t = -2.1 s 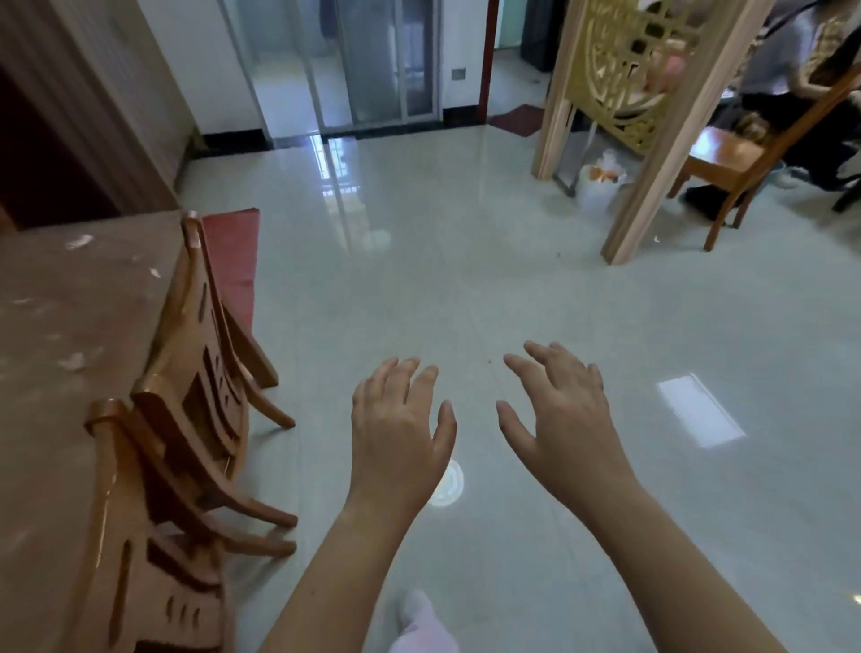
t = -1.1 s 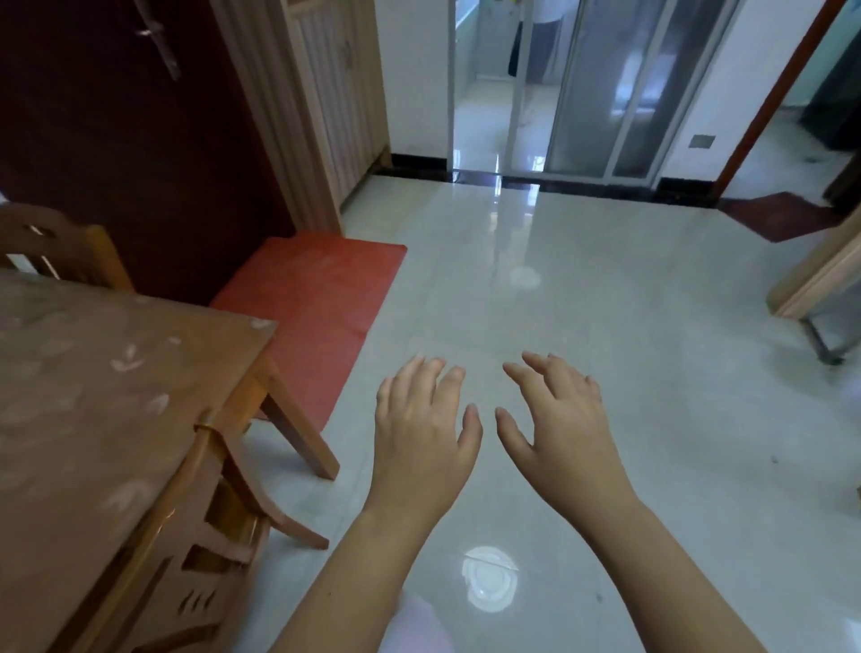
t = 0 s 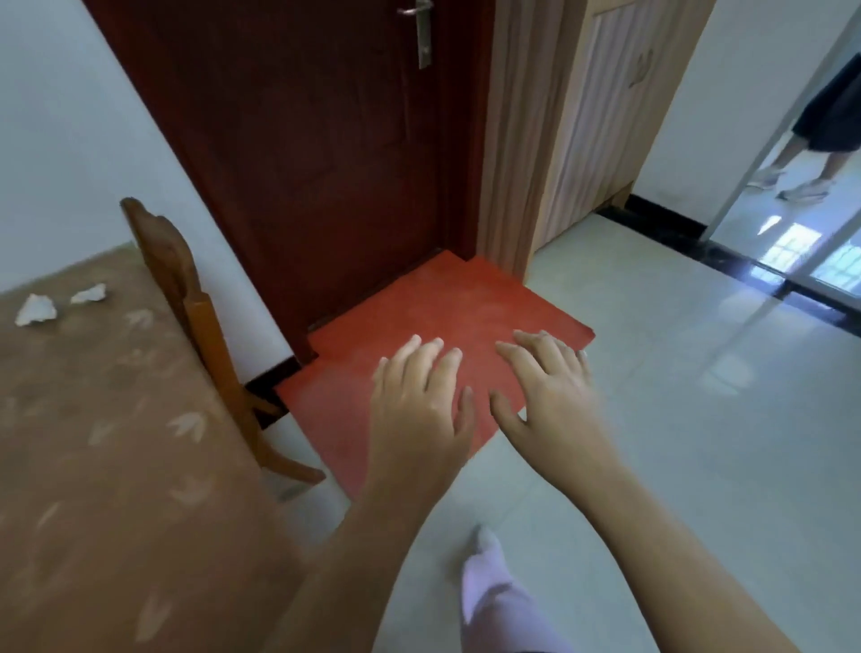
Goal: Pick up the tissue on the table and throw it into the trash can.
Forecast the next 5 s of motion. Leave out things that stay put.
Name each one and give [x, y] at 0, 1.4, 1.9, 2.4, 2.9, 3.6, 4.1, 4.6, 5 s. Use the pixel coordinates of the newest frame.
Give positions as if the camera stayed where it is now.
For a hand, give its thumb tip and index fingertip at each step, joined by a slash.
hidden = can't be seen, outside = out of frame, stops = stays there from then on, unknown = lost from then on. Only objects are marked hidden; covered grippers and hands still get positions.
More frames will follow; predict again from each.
larger crumpled white tissue: [36, 311] [36, 311] [36, 311] [36, 311] [36, 311] [36, 311] [45, 313] [54, 313] [59, 309]
smaller crumpled white tissue: [89, 294] [89, 294] [89, 294] [89, 294] [89, 294] [89, 294] [103, 293] [110, 297] [111, 301]
left hand: [459, 388]/[449, 355] [156, 165]/[141, 168] [102, 166]/[81, 175] [52, 212]/[32, 227] [45, 254]/[27, 269] [89, 282]/[62, 296] [103, 279]/[78, 295] [104, 284]/[95, 304] [102, 295]/[98, 303]
right hand: [496, 394]/[501, 352] [188, 168]/[173, 151] [126, 146]/[99, 140] [69, 200]/[36, 193] [35, 238]/[14, 245] [38, 297]/[11, 304] [48, 313]/[18, 323] [65, 313]/[42, 317] [65, 308]/[47, 311]

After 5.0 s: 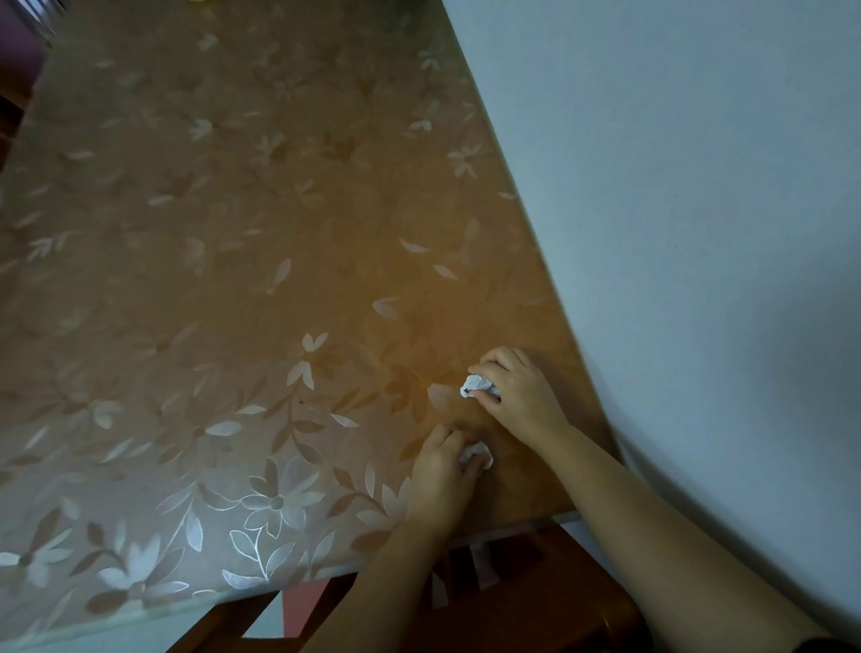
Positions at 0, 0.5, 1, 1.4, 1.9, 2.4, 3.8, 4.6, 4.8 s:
larger crumpled white tissue: [479, 386] [476, 383] [447, 379] [332, 430] outside outside outside outside outside
smaller crumpled white tissue: [476, 455] [438, 434] [373, 445] [245, 510] outside outside outside outside outside
left hand: [481, 450]/[475, 438] [442, 426]/[443, 432] [382, 436]/[380, 440] [259, 502]/[237, 506] outside outside outside outside outside
right hand: [478, 394]/[475, 373] [474, 391]/[470, 378] [441, 386]/[434, 371] [313, 445]/[300, 429] outside outside outside outside outside

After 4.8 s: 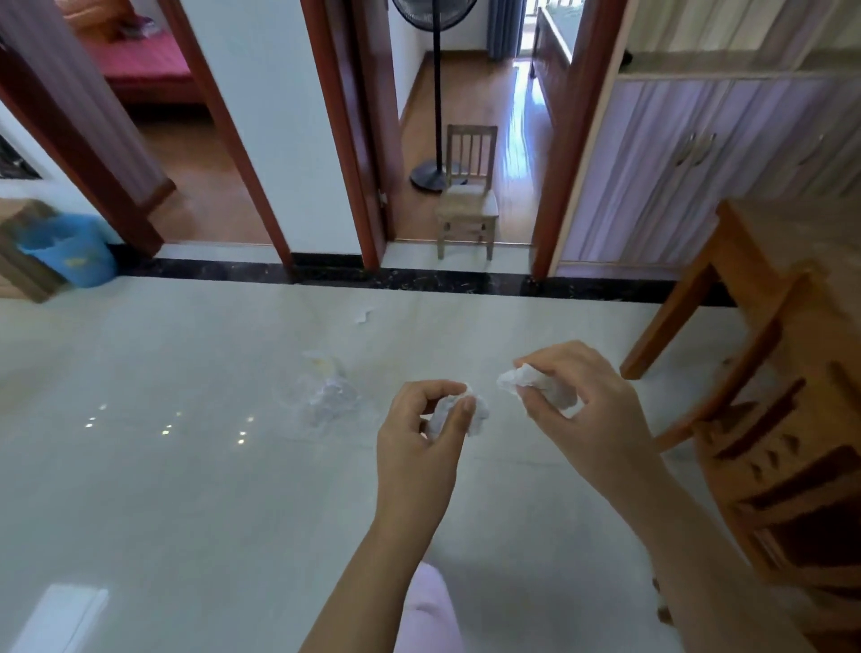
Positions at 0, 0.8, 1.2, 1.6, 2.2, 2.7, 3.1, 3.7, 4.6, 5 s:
larger crumpled white tissue: [534, 382] [525, 150] [588, 86] [603, 65] [667, 33] [784, 30] [845, 35] outside outside outside
smaller crumpled white tissue: [457, 415] [473, 150] [545, 93] [568, 62] [637, 31] [751, 24] [817, 24] outside outside outside
left hand: [467, 400]/[469, 396] [482, 148]/[482, 140] [554, 93]/[555, 83] [575, 63]/[575, 54] [645, 27]/[645, 28] [758, 18]/[758, 23] [827, 18]/[827, 23] outside outside outside
right hand: [516, 382]/[519, 366] [517, 153]/[522, 142] [583, 83]/[582, 81] [598, 65]/[600, 63] [663, 31]/[667, 31] [778, 33]/[785, 25] [841, 36]/[850, 30] outside outside outside

